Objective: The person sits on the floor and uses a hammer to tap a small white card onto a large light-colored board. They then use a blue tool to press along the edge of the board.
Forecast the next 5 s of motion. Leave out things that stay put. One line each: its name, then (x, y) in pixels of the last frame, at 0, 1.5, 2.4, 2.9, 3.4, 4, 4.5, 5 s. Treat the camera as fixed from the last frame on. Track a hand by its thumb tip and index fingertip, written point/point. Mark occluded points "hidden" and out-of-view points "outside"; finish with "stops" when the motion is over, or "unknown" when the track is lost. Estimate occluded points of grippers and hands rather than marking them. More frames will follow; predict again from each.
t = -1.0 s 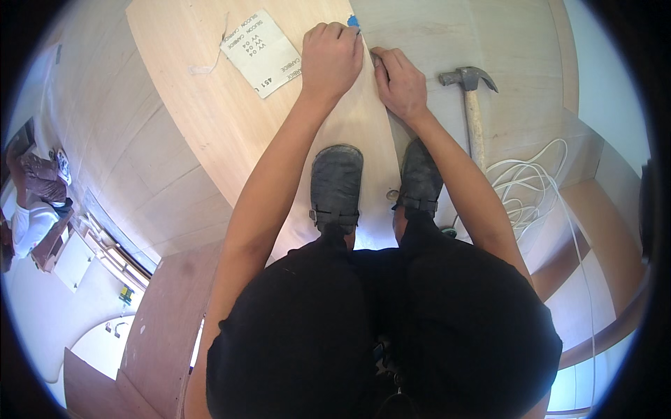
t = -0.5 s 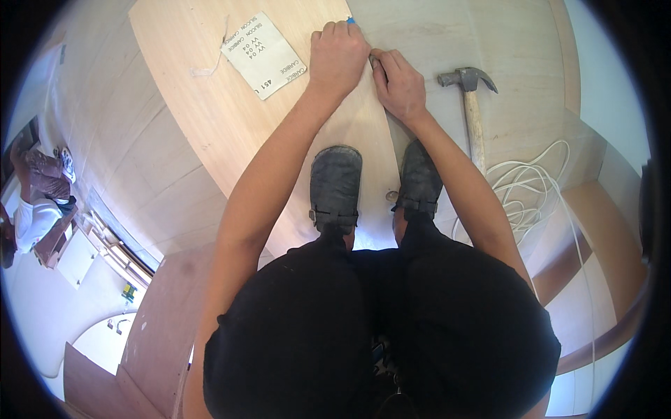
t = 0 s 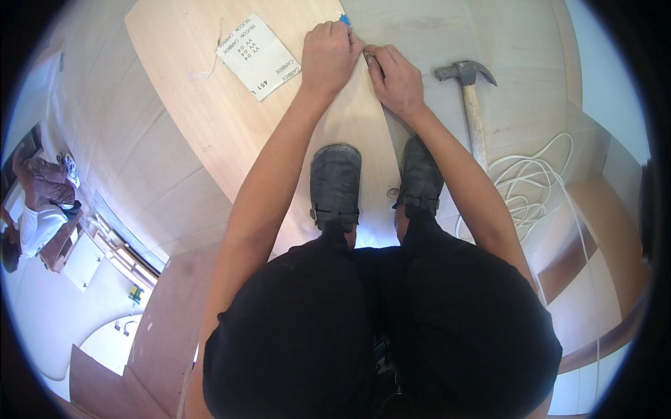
small folded piece of dark sandpaper: (369, 54) (354, 26) (352, 23) (350, 22) (368, 43) stops
left hand: (353, 38)/(345, 36) (239, 66)/(231, 56) stops
right hand: (370, 61)/(367, 51) (363, 26)/(355, 25) (357, 32)/(354, 25) (352, 27)/(355, 21) (360, 37)/(363, 38) stops

